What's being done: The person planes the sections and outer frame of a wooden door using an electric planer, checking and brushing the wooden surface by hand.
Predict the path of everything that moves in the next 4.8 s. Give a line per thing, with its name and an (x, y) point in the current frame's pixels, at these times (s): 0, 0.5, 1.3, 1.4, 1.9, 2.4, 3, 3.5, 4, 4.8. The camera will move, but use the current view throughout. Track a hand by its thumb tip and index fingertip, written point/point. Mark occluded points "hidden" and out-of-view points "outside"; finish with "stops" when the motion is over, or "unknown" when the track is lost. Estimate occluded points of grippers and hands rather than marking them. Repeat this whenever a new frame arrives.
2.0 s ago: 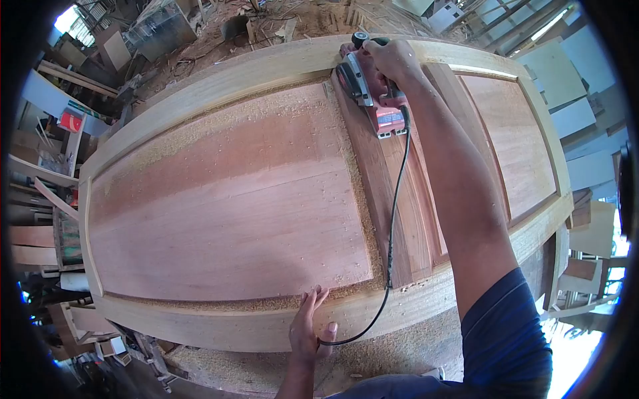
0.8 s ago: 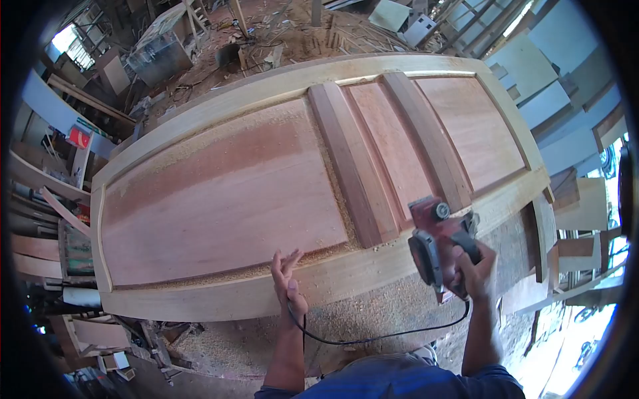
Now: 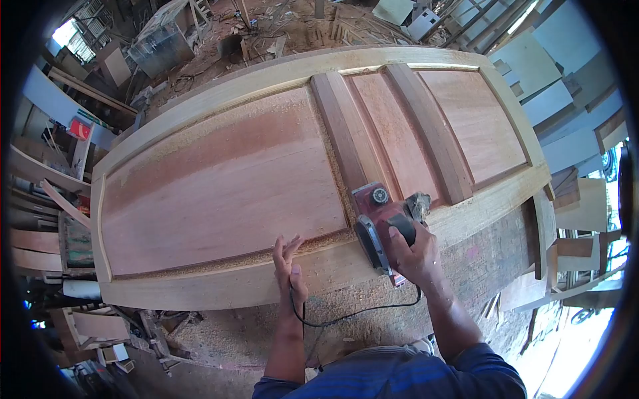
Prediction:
red corded electric planer: (383, 229) (363, 186) (327, 96) (326, 93) (319, 81) (318, 74) (439, 245) (411, 256) (384, 250) (352, 180)
left hand: (295, 264)/(280, 235) (298, 262)/(282, 235) (312, 256)/(293, 233) (311, 256)/(295, 233) (313, 256)/(296, 233) (308, 258)/(293, 235) (288, 266)/(273, 236) (293, 265)/(275, 235) (293, 264)/(277, 234) (305, 262)/(289, 233)
right hand: (394, 229)/(399, 230) (367, 170)/(377, 178) (320, 65)/(332, 82) (316, 62)/(328, 80) (310, 50)/(320, 64) (310, 41)/(322, 51) (452, 252)/(454, 253) (424, 265)/(428, 262) (392, 255)/(400, 253) (352, 158)/(356, 160)

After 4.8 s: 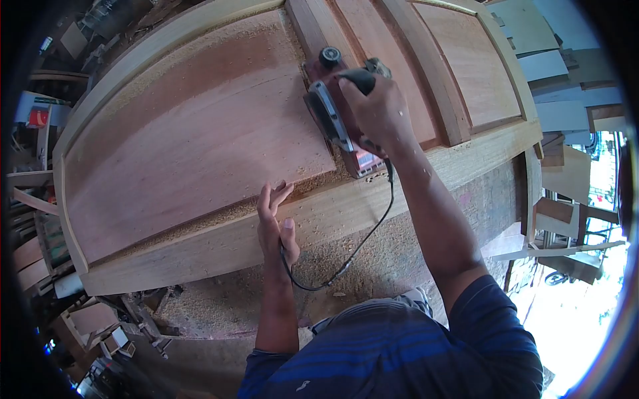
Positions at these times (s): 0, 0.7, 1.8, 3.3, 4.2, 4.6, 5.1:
red corded electric planer: (344, 110) (318, 37) outside (400, 173) (356, 66) (333, 29) (315, 9)
left hand: (289, 218)/(264, 181) (302, 212)/(281, 183) (296, 207)/(282, 184) (287, 217)/(265, 183) (291, 215)/(266, 183) (291, 212)/(268, 184) (294, 206)/(275, 181)
right hand: (346, 82)/(349, 86) (307, 2)/(321, 13) outside (409, 171)/(417, 170) (357, 33)/(360, 42) outside/(336, 5) outside

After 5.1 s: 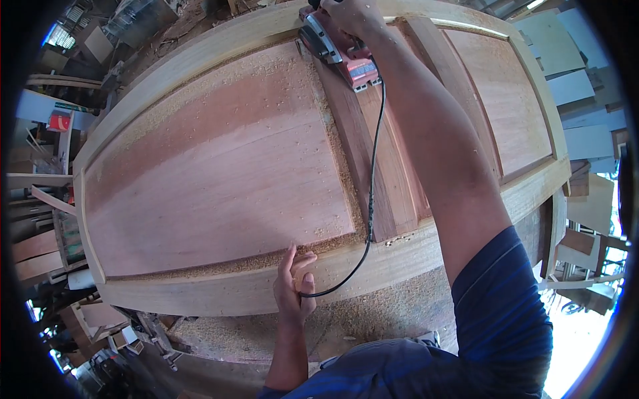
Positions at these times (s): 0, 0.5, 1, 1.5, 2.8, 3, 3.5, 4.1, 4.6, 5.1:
red corded electric planer: (337, 44) (322, 29) (489, 172) (508, 299) (413, 258) (404, 233) (388, 170) (419, 280) (414, 241) (381, 141)
left hand: (309, 273)/(291, 245) (303, 270)/(292, 247) (303, 281)/(287, 249) (400, 282)/(398, 249) (299, 306)/(264, 269) (300, 305)/(264, 270) (298, 297)/(265, 269) (299, 297)/(269, 269) (302, 295)/(271, 269) (305, 290)/(281, 267)
right hand: outside/(328, 3) outside (515, 163)/(508, 162) (521, 304)/(518, 299) (427, 249)/(432, 241) (416, 215)/(419, 207) (389, 129)/(393, 131) (431, 270)/(433, 258) (423, 218)/(421, 209) (380, 96)/(381, 105)

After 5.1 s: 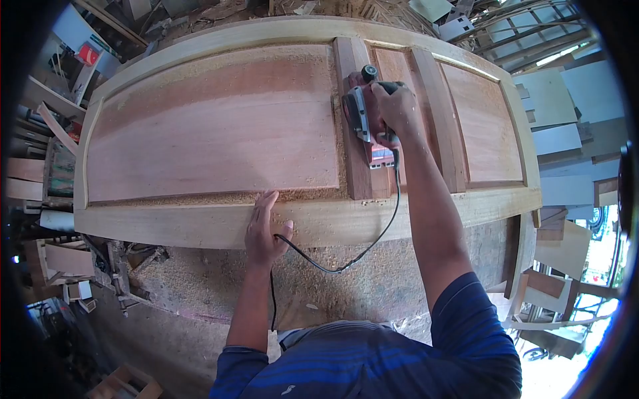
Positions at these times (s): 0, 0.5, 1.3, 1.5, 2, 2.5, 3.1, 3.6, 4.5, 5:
red corded electric planer: (371, 116) (360, 72) (421, 163) (411, 237) (371, 228) (360, 160) (361, 137) (380, 232) (368, 129) (396, 239)
left hand: (289, 222)/(275, 194) (287, 217)/(276, 193) (265, 223)/(261, 196) (261, 223)/(256, 195) (260, 219)/(256, 194) (262, 218)/(259, 194) (264, 219)/(258, 193) (268, 221)/(263, 197) (267, 216)/(263, 193) (271, 218)/(267, 194)
right hand: (376, 84)/(376, 93) (359, 39)/(369, 57) (443, 157)/(443, 168) (426, 237)/(428, 233) (379, 219)/(386, 218) (365, 131)/(369, 135) (365, 101)/(368, 120) (389, 221)/(395, 221) (368, 92)/(375, 114) (407, 234)/(410, 234)

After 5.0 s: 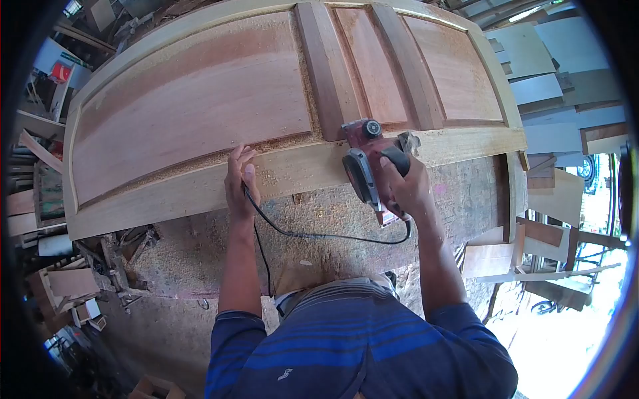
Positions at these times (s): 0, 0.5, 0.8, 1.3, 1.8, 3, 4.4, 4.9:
red corded electric planer: (375, 170) (350, 103) (335, 58) (354, 97) (405, 202) (470, 177) (449, 125) (417, 69)
left hand: (247, 164)/(242, 144) (248, 163)/(242, 144) (247, 162)/(245, 145) (246, 163)/(248, 148) (298, 171)/(278, 143) (359, 176)/(340, 141) (327, 157)/(297, 134) (321, 157)/(300, 134)
right hand: (384, 160)/(389, 164) (353, 74)/(358, 87) (331, 27)/(342, 45) (355, 69)/(361, 84) (419, 192)/(417, 188) (489, 174)/(482, 189) (466, 117)/(462, 135) (428, 44)/(426, 57)

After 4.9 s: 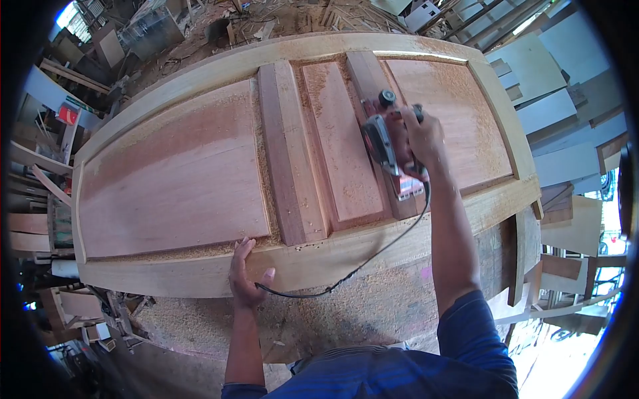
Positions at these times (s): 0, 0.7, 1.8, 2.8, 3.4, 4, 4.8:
red corded electric planer: (392, 145) (362, 66) (404, 155) (360, 54) (418, 165) (384, 88) (375, 70)
left hand: (272, 270)/(252, 244) (283, 243)/(280, 218) (288, 228)/(284, 204) (294, 224)/(291, 202) (260, 232)/(259, 206) (275, 226)/(277, 203) (278, 224)/(277, 202)
right hand: (404, 108)/(406, 124) (361, 29)/(359, 40) (415, 122)/(413, 138) (360, 17)/(361, 30) (431, 134)/(427, 145) (388, 50)/(391, 72) (377, 31)/(380, 53)

